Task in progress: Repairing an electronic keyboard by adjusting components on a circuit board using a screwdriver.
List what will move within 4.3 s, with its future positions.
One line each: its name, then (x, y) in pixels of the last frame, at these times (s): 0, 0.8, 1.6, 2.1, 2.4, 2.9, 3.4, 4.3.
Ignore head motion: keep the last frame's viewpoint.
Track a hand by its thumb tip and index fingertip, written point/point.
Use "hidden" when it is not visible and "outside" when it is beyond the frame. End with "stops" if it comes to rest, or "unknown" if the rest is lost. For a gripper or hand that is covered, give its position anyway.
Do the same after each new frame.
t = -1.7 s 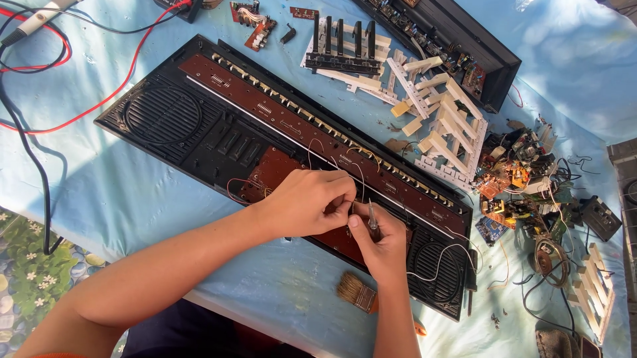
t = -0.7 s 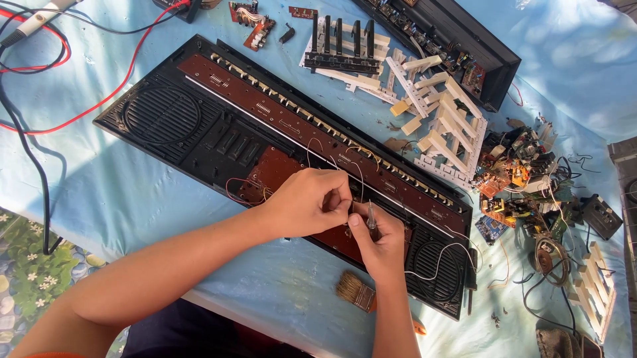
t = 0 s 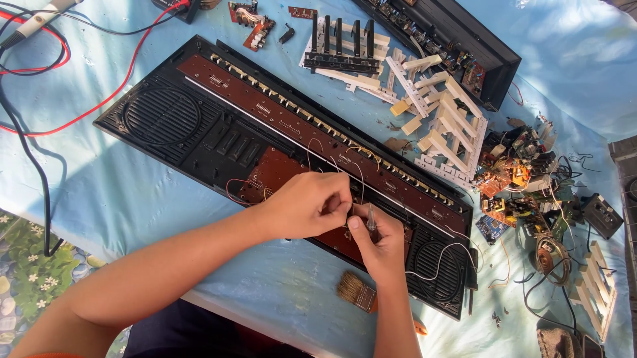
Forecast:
small brown circuit board with green component: (350, 213) (352, 214) (350, 215) (349, 219) (351, 218) (406, 199) (431, 206) (381, 219)
clear-handled tester screwdriver: (370, 219) (374, 219) (374, 217) (374, 217) (376, 216) (437, 206) (466, 216) (426, 220)
left hand: (346, 209)/(338, 208) (348, 210)/(341, 210) (343, 203)/(340, 211) (341, 205)/(339, 214) (347, 203)/(344, 206) (364, 243)/(353, 244) (538, 272)/outside (386, 226)/(398, 202)
right hand: (354, 216)/(343, 221) (355, 216)/(343, 219) (356, 215)/(345, 216) (355, 215)/(345, 218) (357, 217)/(346, 218) (414, 206)/(401, 197) (430, 208)/(420, 200) (401, 219)/(385, 208)

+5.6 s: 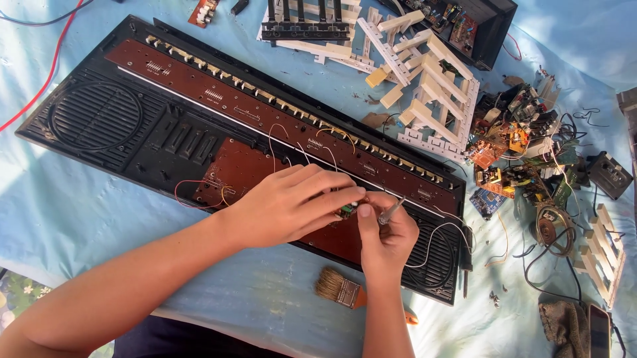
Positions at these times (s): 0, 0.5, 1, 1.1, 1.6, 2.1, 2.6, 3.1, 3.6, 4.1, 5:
small brown circuit board with green component: (348, 209) (326, 182) (322, 169) (321, 167) (320, 169) (323, 191) (311, 212) (337, 243) (337, 244) (340, 246) (338, 241)
clear-handled tester screwdriver: (390, 212) (396, 180) (409, 165) (394, 172) (394, 199) (528, 255) (400, 307) (374, 313) (370, 312) (367, 307) (367, 306)
left hand: (341, 211)/(358, 194) (328, 199)/(335, 164) (333, 182)/(335, 154) (333, 179)/(335, 154) (321, 182)/(328, 164) (322, 208)/(334, 174) (307, 230)/(327, 190) (320, 260)/(337, 221) (321, 260)/(337, 223) (327, 267)/(346, 227) (319, 255)/(335, 221)
right hand: (367, 203)/(359, 199) (396, 200)/(400, 183) (404, 192)/(417, 192) (401, 189)/(413, 183) (433, 206)/(410, 198) (534, 254)/(484, 248) (389, 271)/(403, 294) (368, 264)/(370, 265) stops

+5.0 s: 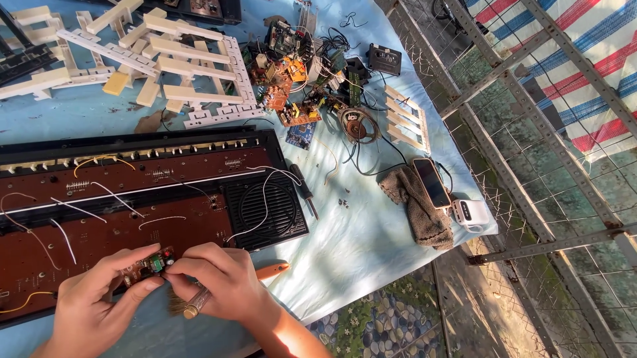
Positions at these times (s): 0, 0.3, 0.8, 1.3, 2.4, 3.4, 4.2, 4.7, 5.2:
small brown circuit board with green component: (148, 266) (149, 266) (195, 266) (206, 258) (129, 292) (142, 226) stops
clear-handled tester screwdriver: (196, 302) (199, 306) (258, 301) (264, 291) (194, 347) (223, 252) hidden hidden hidden
left hand: (156, 285)/(150, 246) (155, 286)/(149, 248) (189, 282)/(172, 241) (207, 278)/(193, 236) (135, 314)/(133, 269) (149, 241)/(139, 213) stops
right hand: (173, 269)/(173, 267) (175, 273)/(177, 269) (246, 259)/(239, 259) (249, 253)/(243, 256) (163, 297)/(162, 293) (198, 227)/(210, 229) (418, 193)/(432, 182) (420, 196)/(453, 191) (419, 197)/(445, 193)

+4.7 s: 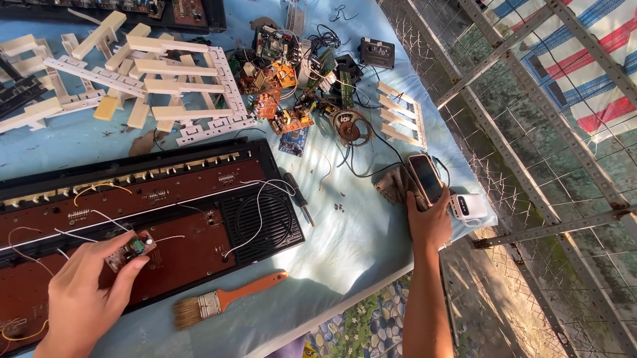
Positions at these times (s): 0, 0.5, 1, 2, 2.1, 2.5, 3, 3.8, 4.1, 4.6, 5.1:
small brown circuit board with green component: (130, 251) (131, 251) (132, 251) (131, 253) (131, 252) (130, 253) (132, 254) (91, 314) (146, 326) (171, 321) (186, 323)
clear-handled tester screwdriver: hidden hidden hidden hidden hidden hidden hidden (261, 305) (259, 296) (270, 291) (287, 276)
left hand: (142, 262)/(127, 236) (142, 261)/(127, 236) (143, 260)/(127, 236) (143, 263)/(126, 238) (143, 263)/(127, 238) (142, 263)/(125, 237) (145, 268)/(128, 239) (102, 337)/(93, 286) (156, 341)/(151, 299) (184, 333)/(177, 296) (201, 336)/(193, 306)
right hand: (411, 194)/(445, 187) (410, 195)/(437, 189) (410, 195)/(434, 188) (411, 196)/(441, 191) (411, 196)/(439, 189) (411, 196)/(438, 191) (410, 197)/(439, 197) (309, 310)/(268, 287) (317, 300)/(275, 280) (331, 296)/(286, 280) (340, 271)/(296, 271)

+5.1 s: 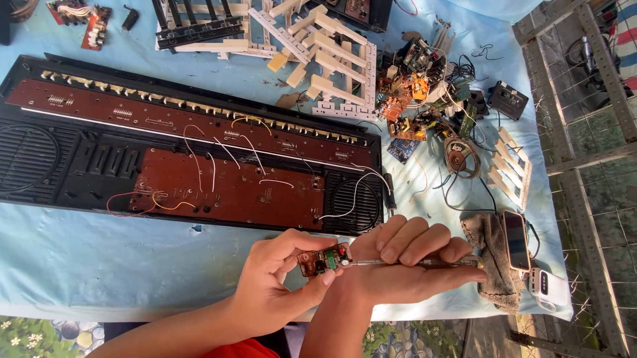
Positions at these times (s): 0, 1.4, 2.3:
clear-handled tester screwdriver: (418, 263) (419, 271) (411, 296)
right hand: (475, 281)/(430, 262) (477, 281)/(431, 268) (441, 324)/(385, 286)

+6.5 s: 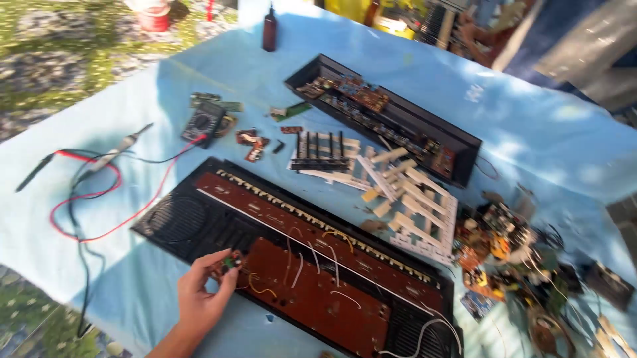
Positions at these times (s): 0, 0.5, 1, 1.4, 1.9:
small brown circuit board with green component: (228, 264) (219, 264) (200, 251) stops
left hand: (232, 270)/(227, 253) (224, 268)/(215, 249) (205, 255)/(197, 255) (203, 258)/(199, 260) (199, 256)/(200, 250)

